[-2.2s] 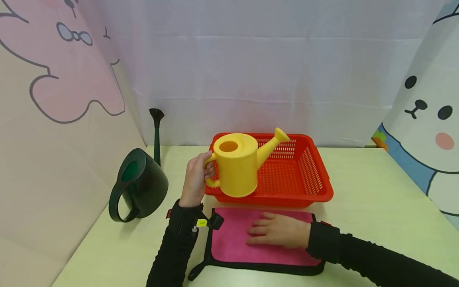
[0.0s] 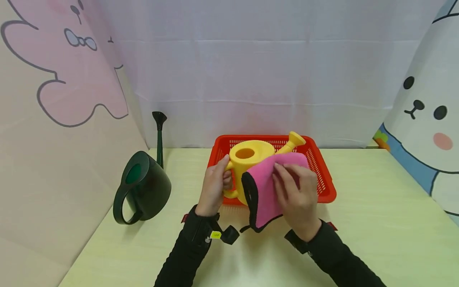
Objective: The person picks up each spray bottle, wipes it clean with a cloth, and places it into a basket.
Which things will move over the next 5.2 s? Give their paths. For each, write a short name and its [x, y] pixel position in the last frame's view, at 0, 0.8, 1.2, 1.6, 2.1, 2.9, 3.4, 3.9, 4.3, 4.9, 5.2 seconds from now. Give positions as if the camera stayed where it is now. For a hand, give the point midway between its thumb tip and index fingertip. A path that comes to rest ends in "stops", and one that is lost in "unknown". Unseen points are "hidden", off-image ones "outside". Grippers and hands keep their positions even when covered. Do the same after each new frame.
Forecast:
pink cloth with black trim: [271, 188] [267, 186] [264, 187] [265, 186] [270, 184] [263, 184] [269, 179] [273, 179] [266, 184] [262, 188] [270, 182]
right hand: [274, 173] [260, 180] [247, 188] [246, 190] [265, 177] [250, 188] [262, 181] [267, 178] [246, 197] [242, 198] [264, 182]

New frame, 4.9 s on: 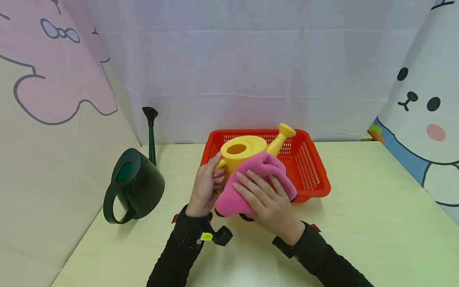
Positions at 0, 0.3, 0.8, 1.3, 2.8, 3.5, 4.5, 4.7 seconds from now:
pink cloth with black trim: [257, 185] [265, 179] [266, 180] [257, 187] stops
left hand: [217, 166] [217, 165] [214, 164] [214, 163] [215, 161] [207, 164] stops
right hand: [236, 196] [258, 179] [258, 178] [233, 198] [235, 195] [256, 182] [245, 190] [255, 182]

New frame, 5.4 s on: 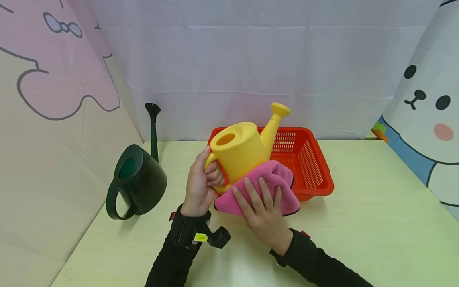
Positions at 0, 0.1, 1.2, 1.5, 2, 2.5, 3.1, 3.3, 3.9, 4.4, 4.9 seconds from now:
yellow watering can: [241, 153] [240, 153] [241, 154] [241, 152] [243, 151] [245, 158] [251, 154] [252, 154] [253, 163] [255, 156] [256, 156]
pink cloth with black trim: [260, 189] [260, 188] [263, 186] [260, 188] [262, 183] [271, 182] [264, 184] [265, 185] [279, 179] [274, 183] [269, 184]
left hand: [207, 160] [207, 160] [207, 160] [209, 160] [211, 160] [213, 162] [225, 166] [226, 166] [225, 166] [231, 165] [236, 160]
right hand: [236, 197] [236, 197] [257, 179] [236, 196] [237, 194] [267, 166] [236, 197] [238, 197] [277, 169] [258, 184] [251, 186]

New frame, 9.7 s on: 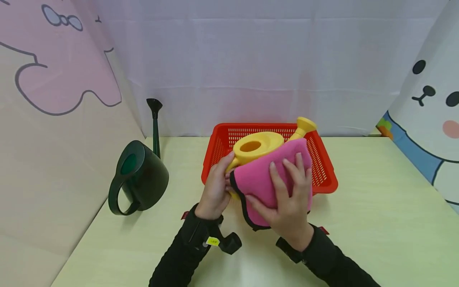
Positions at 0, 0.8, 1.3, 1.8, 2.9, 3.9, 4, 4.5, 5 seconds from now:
yellow watering can: [257, 151] [251, 151] [255, 149] [254, 149] [247, 150] stops
left hand: [237, 159] [229, 164] [235, 160] [235, 158] [220, 159] [212, 160] stops
right hand: [258, 182] [270, 167] [257, 179] [257, 178] [250, 187] [248, 191] [248, 191] [268, 169] [258, 183]

